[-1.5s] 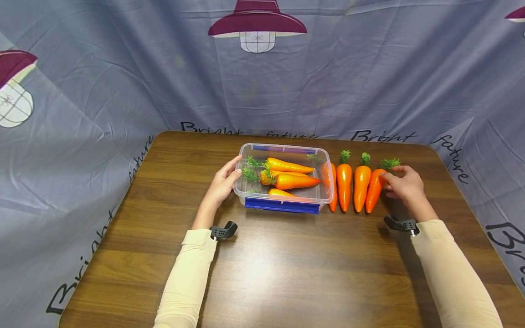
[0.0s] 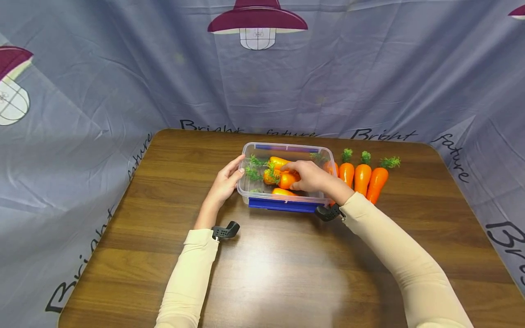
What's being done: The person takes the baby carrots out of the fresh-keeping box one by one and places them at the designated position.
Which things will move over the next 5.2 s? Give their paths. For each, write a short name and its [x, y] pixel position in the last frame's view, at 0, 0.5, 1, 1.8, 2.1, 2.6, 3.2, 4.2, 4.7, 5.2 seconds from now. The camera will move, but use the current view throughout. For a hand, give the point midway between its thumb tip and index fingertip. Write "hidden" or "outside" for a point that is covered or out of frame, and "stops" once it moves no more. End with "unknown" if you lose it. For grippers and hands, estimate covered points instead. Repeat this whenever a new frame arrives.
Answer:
orange carrot with green top: [294, 181] [293, 181] [297, 174] [335, 153] [362, 157] [394, 177] [395, 192] stops
right hand: [291, 179] [290, 180] [293, 167] [347, 131] [374, 138] [408, 160] [410, 178] [409, 178] [413, 175] [388, 151]

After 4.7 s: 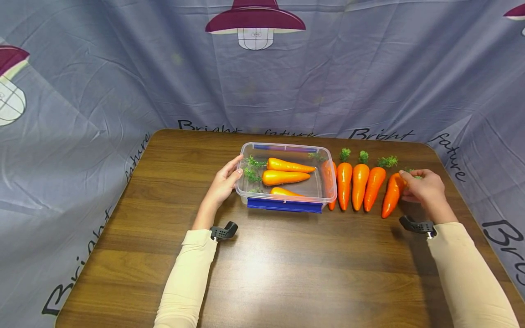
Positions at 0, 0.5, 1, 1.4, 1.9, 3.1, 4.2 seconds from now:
orange carrot with green top: [288, 193] [288, 193] [288, 193] [288, 193] [285, 192] [295, 180] [368, 177]
right hand: [411, 174] [386, 151] [328, 152] [295, 174] [282, 192] [291, 168] [376, 155]

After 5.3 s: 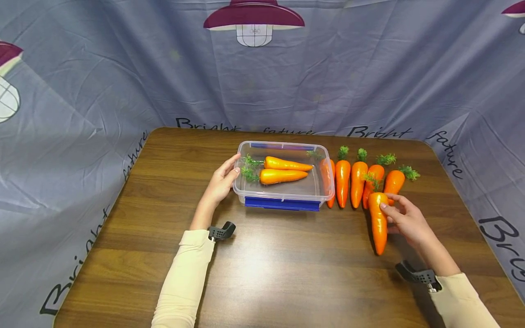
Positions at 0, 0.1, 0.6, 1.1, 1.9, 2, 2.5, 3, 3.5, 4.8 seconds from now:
orange carrot with green top: [379, 220] [379, 223] [378, 228] [378, 229] [382, 232] stops
right hand: [387, 201] [386, 203] [387, 209] [393, 210] [398, 190] [394, 183] [347, 150] [306, 151] [284, 159] [273, 180]

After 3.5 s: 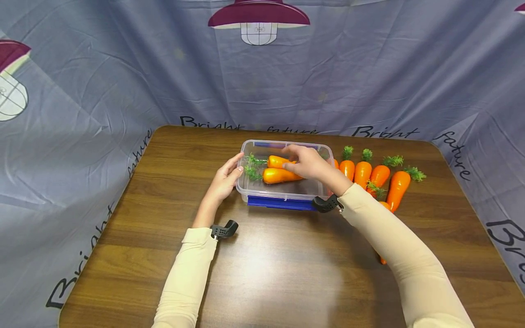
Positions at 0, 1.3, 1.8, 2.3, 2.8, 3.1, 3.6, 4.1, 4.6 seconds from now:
orange carrot with green top: [284, 176] [283, 183] [297, 175] [316, 165] [361, 164] [385, 180] [411, 215] [408, 232] [402, 233]
right hand: [287, 159] [276, 179] [291, 167] [316, 148] [369, 139] [395, 161] [419, 197] [414, 212] [409, 216]

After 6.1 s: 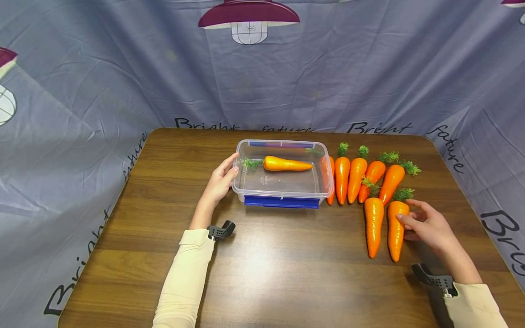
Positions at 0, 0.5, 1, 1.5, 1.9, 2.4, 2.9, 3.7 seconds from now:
orange carrot with green top: [396, 229] [392, 218] stops
right hand: [408, 210] [418, 183] [348, 146] [298, 150] [282, 156] [277, 157] [276, 166] [276, 154]

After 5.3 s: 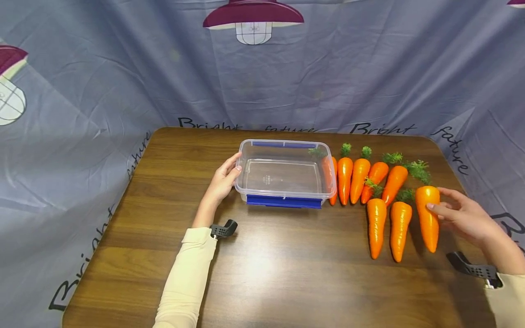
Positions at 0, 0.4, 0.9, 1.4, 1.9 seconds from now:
orange carrot with green top: [428, 217] [429, 232] [426, 234] [422, 231] hidden
right hand: [432, 196] [435, 214] stops

